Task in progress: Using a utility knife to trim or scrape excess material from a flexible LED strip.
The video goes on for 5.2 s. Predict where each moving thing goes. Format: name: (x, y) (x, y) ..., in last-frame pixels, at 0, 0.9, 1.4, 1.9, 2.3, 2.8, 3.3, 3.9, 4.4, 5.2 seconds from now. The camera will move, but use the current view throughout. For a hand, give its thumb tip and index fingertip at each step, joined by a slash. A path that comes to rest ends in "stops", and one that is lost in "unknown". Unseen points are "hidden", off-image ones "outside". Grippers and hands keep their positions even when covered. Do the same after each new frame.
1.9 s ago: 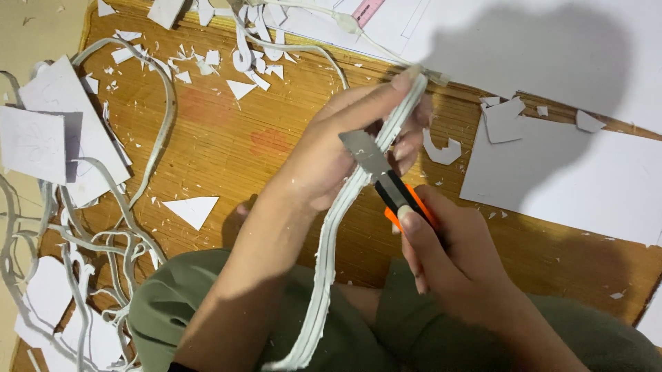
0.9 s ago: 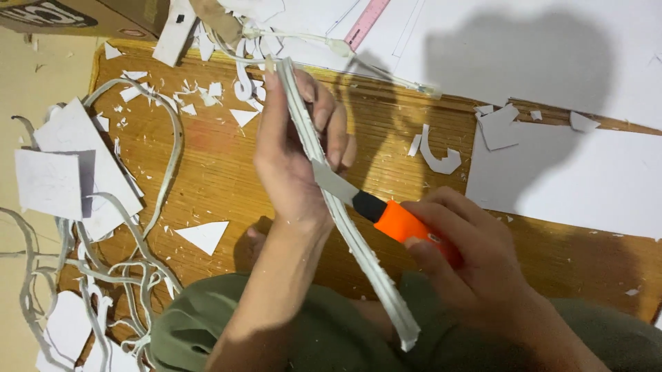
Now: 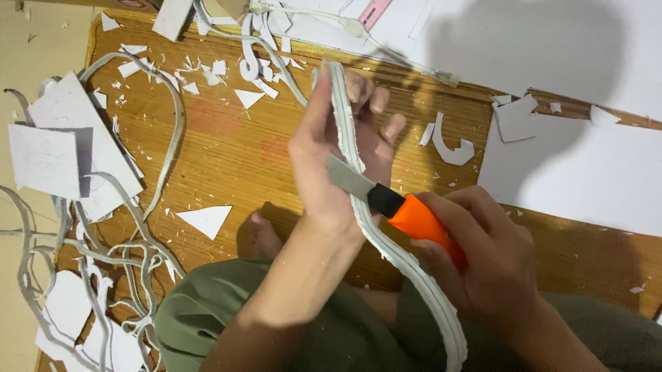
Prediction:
orange and black utility knife: (403, 212) (398, 218) (408, 221) (418, 223) (409, 223) (425, 225) (420, 222) (396, 250) (401, 237) (403, 239)
white flexible LED strip: (362, 212) (353, 213) (373, 223) (378, 230) (350, 224) (366, 229) (359, 225) (337, 245) (333, 237) (336, 242)
left hand: (320, 75)/(349, 98) (293, 74)/(314, 89) (279, 90)/(298, 109) (306, 97)/(326, 121) (297, 89)/(319, 110) (334, 91)/(348, 119) (327, 85)/(351, 111) (325, 77)/(330, 124) (308, 65)/(306, 134) (337, 69)/(319, 139)

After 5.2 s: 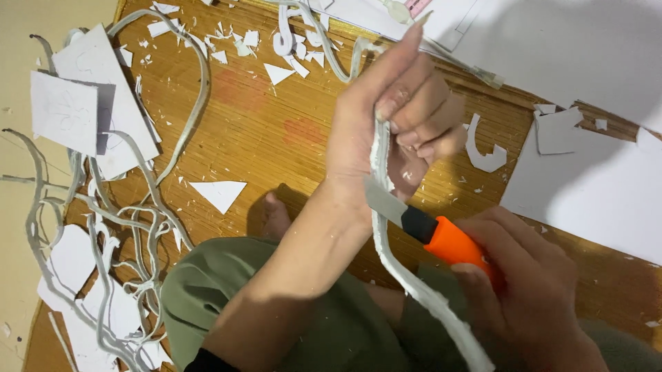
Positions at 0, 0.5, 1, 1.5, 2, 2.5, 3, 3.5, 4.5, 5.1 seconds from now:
orange and black utility knife: (434, 234) (429, 228) (431, 234) (437, 237) (436, 223) (446, 222) (433, 242) (434, 240) (445, 225) (430, 244)
white flexible LED strip: (380, 227) (378, 221) (382, 229) (376, 226) (404, 228) (414, 233) (354, 231) (368, 238) (387, 238) (361, 242)
left hand: (410, 37)/(377, 114) (396, 43)/(358, 106) (423, 60)/(381, 115) (418, 62)/(374, 113) (434, 77)/(392, 124) (453, 83)/(412, 137) (389, 40)/(348, 113) (411, 64)/(372, 120) (441, 75)/(388, 141) (401, 61)/(369, 118)
right hand: (453, 258)/(452, 236) (441, 256)/(450, 237) (445, 258)/(446, 240) (458, 261)/(458, 244) (450, 247)/(459, 234) (462, 248)/(470, 235) (445, 260)/(453, 240) (446, 257)/(456, 244) (456, 245)/(471, 237) (445, 263)/(457, 242)

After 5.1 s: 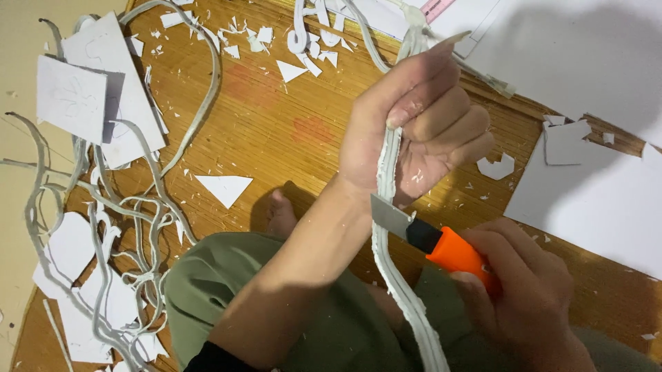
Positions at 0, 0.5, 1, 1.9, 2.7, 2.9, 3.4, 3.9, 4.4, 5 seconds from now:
orange and black utility knife: (437, 244) (439, 244) (441, 247) (436, 240) (439, 232) (456, 223) (436, 239) (445, 227) (427, 238) (448, 211)
white flexible LED strip: (380, 236) (387, 238) (396, 245) (388, 237) (396, 236) (385, 230) (376, 235) (398, 237) (377, 236) (394, 199)
left hand: (428, 59)/(394, 114) (463, 73)/(407, 131) (488, 86)/(419, 147) (470, 80)/(410, 132) (475, 84)/(419, 136) (455, 68)/(404, 122) (450, 70)/(405, 124) (484, 96)/(423, 146) (437, 69)/(398, 120) (440, 55)/(423, 102)
right hand: (452, 263)/(463, 243) (452, 261)/(465, 243) (447, 262)/(468, 245) (446, 258)/(461, 247) (447, 248)/(469, 237) (463, 241)/(483, 227) (444, 257)/(463, 240) (450, 245)/(465, 230) (436, 255)/(440, 233) (420, 267)/(407, 263)

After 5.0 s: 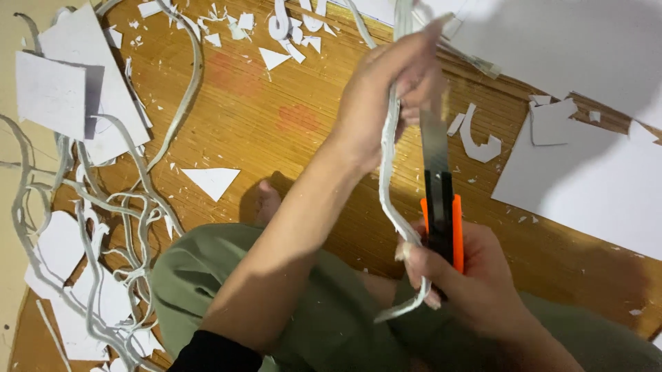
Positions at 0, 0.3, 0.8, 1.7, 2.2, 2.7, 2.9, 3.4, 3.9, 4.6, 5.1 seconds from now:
orange and black utility knife: (441, 202) (508, 170) (448, 158) (474, 186) (459, 185) (470, 179) (465, 181) (454, 179) (456, 176) (467, 177) (493, 172)
white flexible LED strip: (385, 191) (465, 146) (465, 121) (399, 135) (381, 123) (397, 118) (399, 121) (396, 124) (414, 128) (430, 142) (441, 119)
left hand: (426, 40)/(411, 90) (443, 34)/(443, 94) (478, 89)/(472, 133) (445, 33)/(527, 68) (428, 33)/(439, 108) (426, 20)/(466, 104) (441, 34)/(483, 107) (438, 42)/(451, 111) (448, 49)/(471, 108) (449, 87)/(476, 112) (456, 46)/(462, 67)
right hand: (413, 259)/(401, 255) (446, 207)/(467, 206) (429, 188)/(453, 195) (501, 198)/(454, 219) (485, 200)/(441, 216) (498, 196)/(448, 214) (489, 199)/(443, 217) (479, 196)/(439, 223) (480, 192)/(436, 216) (487, 194)/(441, 218) (436, 229)/(455, 183)

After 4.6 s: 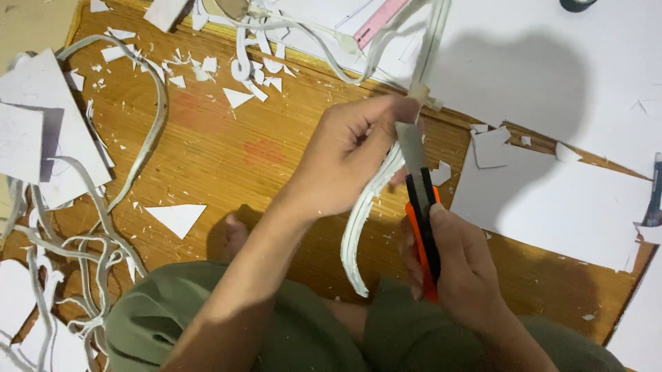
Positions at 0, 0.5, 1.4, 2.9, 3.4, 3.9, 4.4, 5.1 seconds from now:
orange and black utility knife: (422, 198) (444, 193) (439, 162) (411, 189) (411, 185) (399, 195) (398, 190) (410, 187)
white flexible LED strip: (387, 168) (394, 149) (390, 133) (358, 152) (369, 167) stops
left hand: (398, 124)/(421, 143) (400, 92)/(407, 108) (380, 87)/(401, 110) (385, 101)/(406, 108) (402, 111)/(420, 147) (392, 105)/(414, 113) (393, 100)/(409, 117) (390, 97)/(402, 129)
right hand: (440, 212)/(404, 237) (400, 247)/(414, 204) (408, 185)/(413, 201) (422, 210)/(412, 235) (420, 206)/(416, 233) (401, 213)/(403, 245) (400, 211)/(404, 245) (411, 207)/(412, 236)

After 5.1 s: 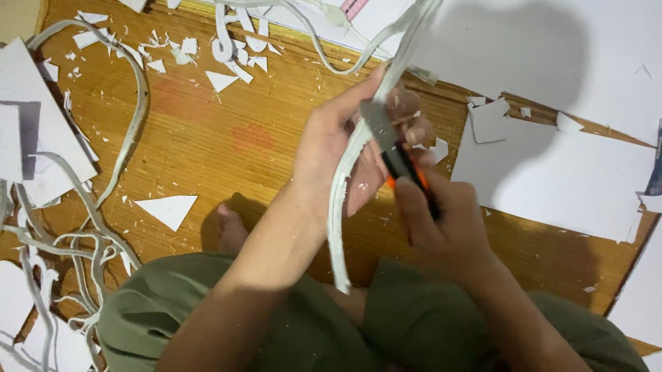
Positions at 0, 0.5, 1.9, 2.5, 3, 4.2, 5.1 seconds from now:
orange and black utility knife: (401, 168) (399, 170) (390, 177) (383, 183) (370, 193) (396, 174) (388, 174)
white flexible LED strip: (352, 150) (359, 149) (360, 165) (360, 168) (350, 166) (368, 157) (342, 151)
left hand: (376, 70)/(390, 106) (376, 71)/(392, 104) (380, 63)/(383, 113) (376, 71)/(394, 105) (372, 67)/(382, 101) (379, 71)/(388, 112) (361, 62)/(368, 107)
right hand: (403, 189)/(405, 219) (408, 182)/(398, 219) (394, 196)/(384, 230) (385, 204)/(371, 219) (374, 215)/(367, 243) (395, 193)/(385, 214) (392, 195)/(382, 226)

